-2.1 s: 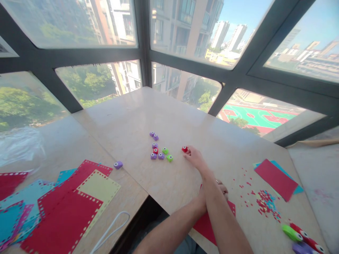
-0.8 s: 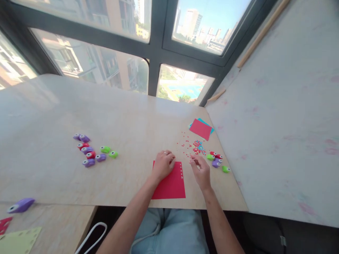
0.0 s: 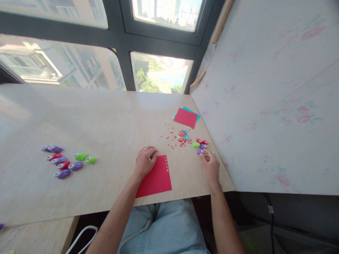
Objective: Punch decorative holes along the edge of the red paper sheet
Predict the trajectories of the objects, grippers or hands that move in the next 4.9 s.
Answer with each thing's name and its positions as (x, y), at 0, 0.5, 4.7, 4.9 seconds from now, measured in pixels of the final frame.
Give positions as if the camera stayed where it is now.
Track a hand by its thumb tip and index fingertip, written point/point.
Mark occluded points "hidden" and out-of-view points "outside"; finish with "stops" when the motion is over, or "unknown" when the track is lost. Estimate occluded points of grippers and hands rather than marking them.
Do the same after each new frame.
purple craft punch: (200, 152) (188, 155) (179, 158) (179, 157)
left hand: (156, 153)/(158, 154) (156, 153)/(157, 154) outside outside
right hand: (201, 154)/(203, 150) (188, 157)/(189, 152) (179, 161)/(179, 155) (180, 160)/(180, 154)

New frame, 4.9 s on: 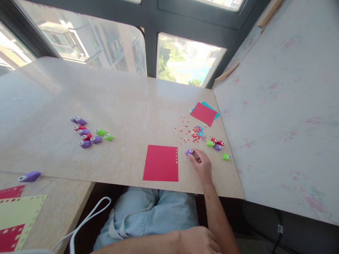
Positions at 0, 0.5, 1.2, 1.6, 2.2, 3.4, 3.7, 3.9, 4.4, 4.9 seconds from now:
red paper sheet: (161, 163) (161, 161) (162, 149) stops
purple craft punch: (190, 152) (189, 152) (188, 150) (183, 145) (183, 146) (180, 147) (180, 148) (179, 148) (179, 149) (177, 152)
left hand: outside (178, 176)/(173, 157) (172, 145)/(170, 136) (170, 141)/(171, 137) (170, 139)/(170, 140) stops
right hand: (191, 154)/(191, 149) (190, 154)/(191, 150) (184, 150)/(186, 146) (183, 147)/(181, 141) (183, 148)/(181, 142) (180, 149)/(179, 145) (179, 150)/(179, 145) (178, 151)/(179, 146) (177, 153)/(178, 147) (177, 155)/(176, 149)

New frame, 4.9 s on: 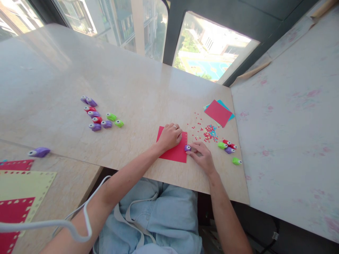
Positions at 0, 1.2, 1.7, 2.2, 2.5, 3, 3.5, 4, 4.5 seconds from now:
right hand: (188, 151)/(188, 145) (187, 151)/(187, 146) (187, 152)/(188, 146) (193, 146)/(195, 151) (189, 147)/(195, 154) (187, 148)/(196, 153) (186, 147)/(195, 153) (187, 147)/(195, 153) (184, 151)/(187, 144)

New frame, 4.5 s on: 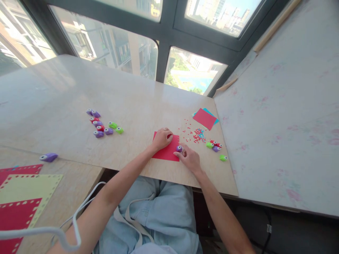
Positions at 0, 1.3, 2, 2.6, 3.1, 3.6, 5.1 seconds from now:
purple craft punch: (180, 149) (194, 137) (187, 130) (190, 133) (188, 132) (177, 130) (111, 118)
right hand: (177, 151)/(180, 146) (192, 138)/(192, 136) (186, 130)/(187, 131) (193, 130)/(188, 130) (191, 131)/(188, 131) (177, 130)/(178, 127) (147, 126)/(147, 125)

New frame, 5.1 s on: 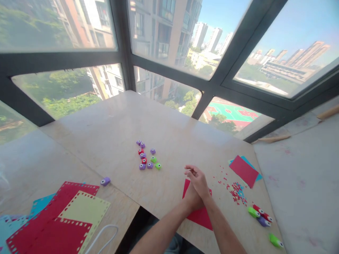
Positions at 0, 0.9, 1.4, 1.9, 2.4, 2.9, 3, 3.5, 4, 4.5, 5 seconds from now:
red paper sheet: (199, 208) (199, 208) (199, 208) (199, 208) (200, 200) (200, 199) stops
green craft punch: (275, 241) (275, 241) (275, 241) (275, 238) (256, 231) (228, 200) (229, 201) (227, 202) (222, 205) (222, 207) (223, 210)
right hand: (187, 170)/(186, 166) (265, 233)/(251, 222) outside/(297, 242) (274, 245)/(276, 231) (261, 239)/(256, 229) (232, 215)/(232, 205) (229, 211)/(230, 199) (226, 207)/(224, 197) (221, 209)/(221, 203) (221, 209)/(221, 203) (223, 212)/(221, 206)

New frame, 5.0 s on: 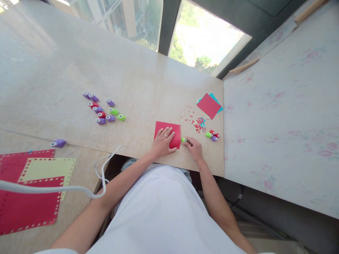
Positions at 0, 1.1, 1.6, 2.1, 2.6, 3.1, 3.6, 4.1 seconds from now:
left hand: (175, 148)/(174, 133) (175, 149)/(175, 134) (175, 149)/(174, 134) (173, 143)/(175, 134) stops

